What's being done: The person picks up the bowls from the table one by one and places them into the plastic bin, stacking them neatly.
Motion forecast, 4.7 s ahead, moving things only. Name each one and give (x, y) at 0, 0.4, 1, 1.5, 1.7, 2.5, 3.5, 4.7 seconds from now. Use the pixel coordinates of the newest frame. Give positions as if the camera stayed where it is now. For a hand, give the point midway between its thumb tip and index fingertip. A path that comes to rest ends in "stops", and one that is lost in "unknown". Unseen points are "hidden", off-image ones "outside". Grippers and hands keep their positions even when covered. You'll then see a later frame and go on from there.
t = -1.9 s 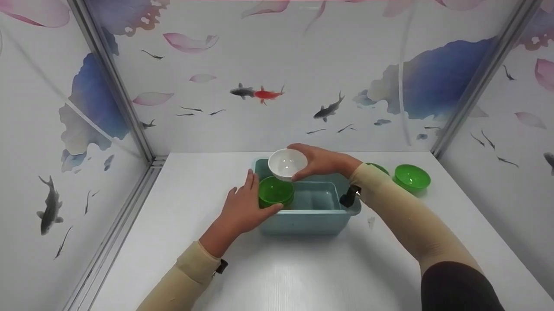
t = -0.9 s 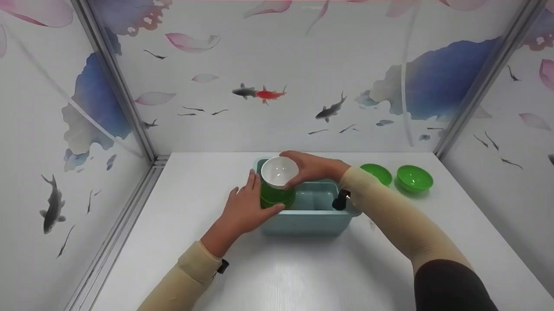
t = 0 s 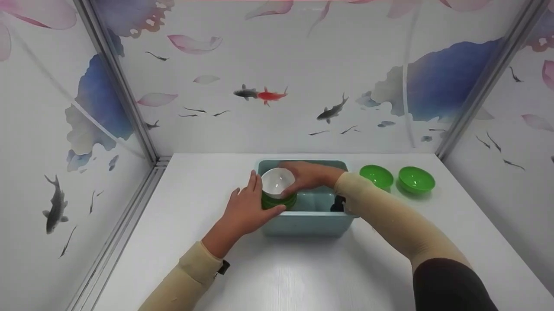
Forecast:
right hand: (281, 186) (282, 189) (284, 190) (283, 189) (284, 191) (300, 165) (375, 163) (417, 174)

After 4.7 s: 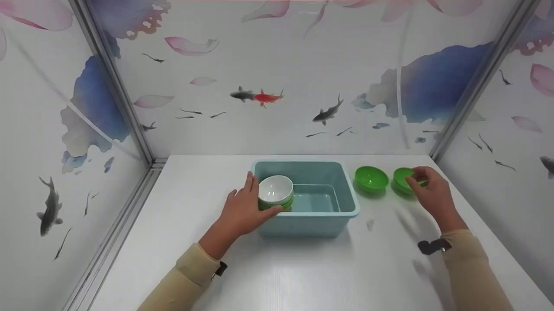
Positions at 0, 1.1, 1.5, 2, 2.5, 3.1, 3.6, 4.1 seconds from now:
right hand: (411, 175) (423, 184) (421, 183) (419, 181) (418, 180) (415, 181) (414, 181) (416, 177)

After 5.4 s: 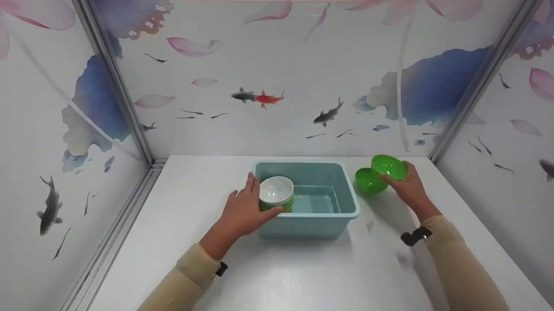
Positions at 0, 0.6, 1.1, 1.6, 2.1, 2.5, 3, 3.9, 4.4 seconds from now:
green bowl: (389, 168) (375, 163) (364, 162) (348, 161) (333, 164) (320, 165) (308, 165) (289, 164) (282, 166)
right hand: (394, 168) (381, 163) (370, 161) (355, 161) (338, 165) (326, 167) (313, 166) (295, 166) (287, 167)

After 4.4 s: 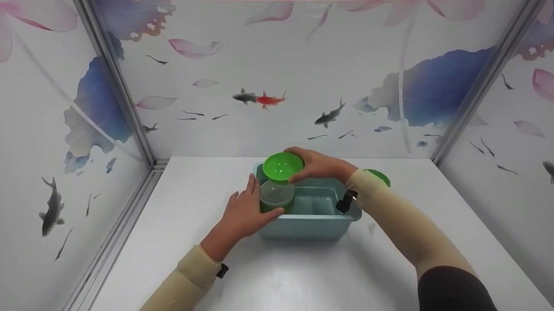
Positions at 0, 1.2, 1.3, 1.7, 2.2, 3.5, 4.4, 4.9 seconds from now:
green bowl: (283, 168) (278, 181) (277, 183) (276, 185) stops
right hand: (288, 169) (284, 181) (283, 182) (281, 185) (281, 188) (283, 188) (310, 163) (352, 163)

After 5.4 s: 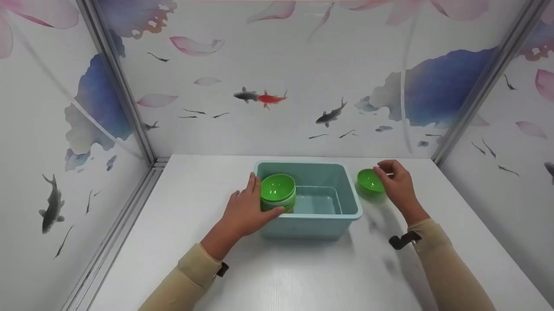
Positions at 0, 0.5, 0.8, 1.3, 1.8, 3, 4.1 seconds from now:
right hand: (379, 166) (393, 174) (393, 177) (388, 182) (383, 183) stops

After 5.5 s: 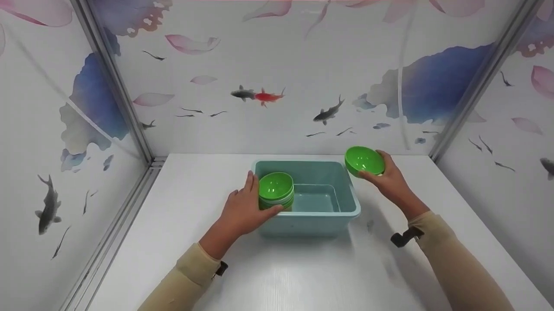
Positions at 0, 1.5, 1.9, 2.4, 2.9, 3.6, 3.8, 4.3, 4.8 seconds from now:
green bowl: (364, 162) (331, 162) (321, 163) (304, 163) (292, 162) (283, 161) (281, 161) (278, 167) (276, 172)
right hand: (370, 162) (336, 163) (326, 164) (310, 165) (299, 164) (290, 162) (288, 162) (283, 169) (282, 171)

